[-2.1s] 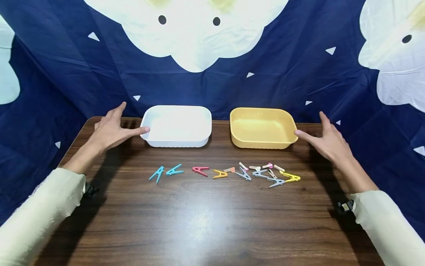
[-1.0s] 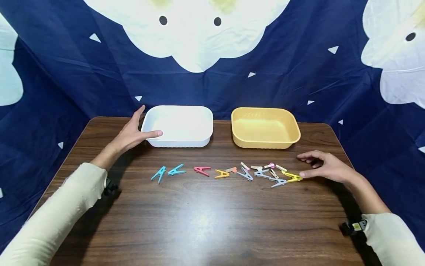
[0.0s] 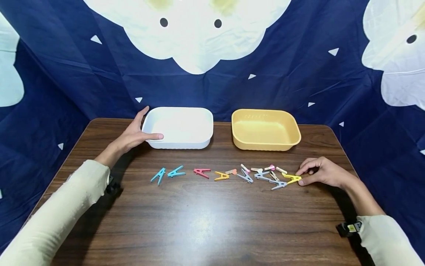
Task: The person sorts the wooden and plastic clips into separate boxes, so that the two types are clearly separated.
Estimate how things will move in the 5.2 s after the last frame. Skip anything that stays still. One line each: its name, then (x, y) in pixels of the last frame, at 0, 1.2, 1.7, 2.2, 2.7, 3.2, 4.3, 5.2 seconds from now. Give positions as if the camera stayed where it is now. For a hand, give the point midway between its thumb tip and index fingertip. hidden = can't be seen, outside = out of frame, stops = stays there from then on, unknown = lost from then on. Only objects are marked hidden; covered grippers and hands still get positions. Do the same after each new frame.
yellow plastic clip: (293, 179) (292, 172) (290, 165) (287, 148) (277, 131) (266, 122) (242, 111) (226, 107)
right hand: (294, 180) (294, 174) (291, 167) (288, 149) (278, 134) (267, 126) (242, 114) (225, 109)

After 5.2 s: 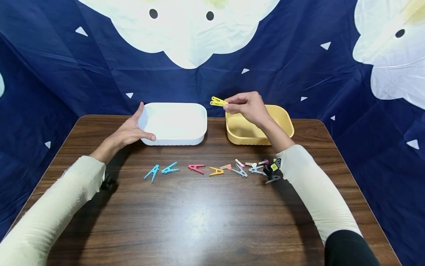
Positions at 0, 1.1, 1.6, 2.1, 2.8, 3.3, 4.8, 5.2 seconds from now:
yellow plastic clip: (219, 102) (195, 102) (182, 122) stops
right hand: (219, 105) (194, 104) (185, 108) (189, 110) (198, 124) (208, 128) (252, 149) (264, 157)

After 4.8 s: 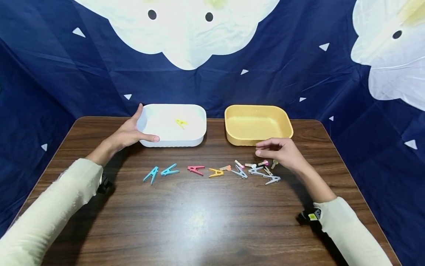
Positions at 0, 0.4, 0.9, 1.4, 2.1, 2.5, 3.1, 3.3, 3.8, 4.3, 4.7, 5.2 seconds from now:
grey-blue plastic clip: (272, 179) (272, 179) (272, 179) (272, 179) (272, 178) (273, 174) (264, 160) (260, 157) (251, 145) (241, 126) (229, 119) (222, 115)
right hand: (252, 150) (264, 158) (272, 170) (275, 179) (273, 180) (273, 175) (265, 161) (261, 158) (251, 147) (241, 130) (229, 124) (222, 120)

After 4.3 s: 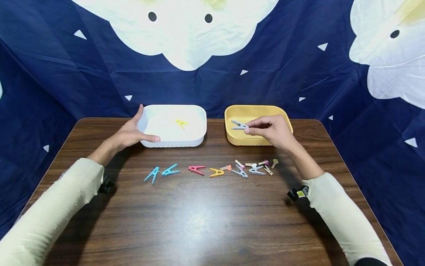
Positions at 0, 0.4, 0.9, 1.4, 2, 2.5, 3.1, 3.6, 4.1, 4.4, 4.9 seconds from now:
grey-blue plastic clip: (240, 126) (229, 119) (221, 115) (211, 115) (191, 115) (180, 112) (176, 118) (173, 136) stops
right hand: (241, 130) (229, 124) (222, 120) (211, 119) (191, 118) (179, 115) (174, 114) (175, 117) (179, 123) (184, 128) (194, 137)

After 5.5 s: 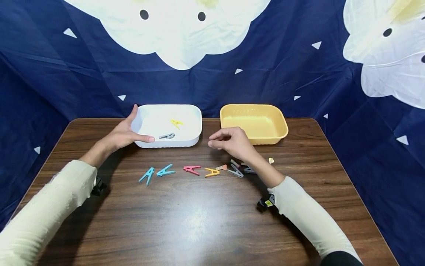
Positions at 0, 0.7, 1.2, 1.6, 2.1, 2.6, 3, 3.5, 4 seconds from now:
right hand: (203, 143) (218, 147) (229, 152) (239, 157) (248, 164) (255, 171) (253, 173) stops

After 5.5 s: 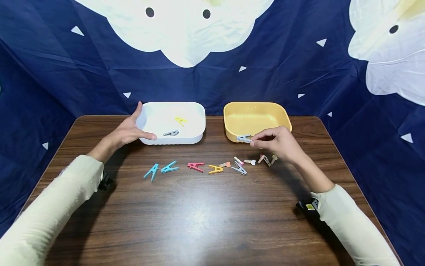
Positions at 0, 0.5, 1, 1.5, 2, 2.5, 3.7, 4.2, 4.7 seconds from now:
grey-blue plastic clip: (244, 138) (239, 130) (234, 119) (225, 113) (211, 111) (197, 109) (171, 110) (174, 125) (174, 125)
right hand: (246, 143) (240, 135) (236, 124) (226, 118) (213, 115) (198, 113) (171, 112) (169, 114) (178, 120)

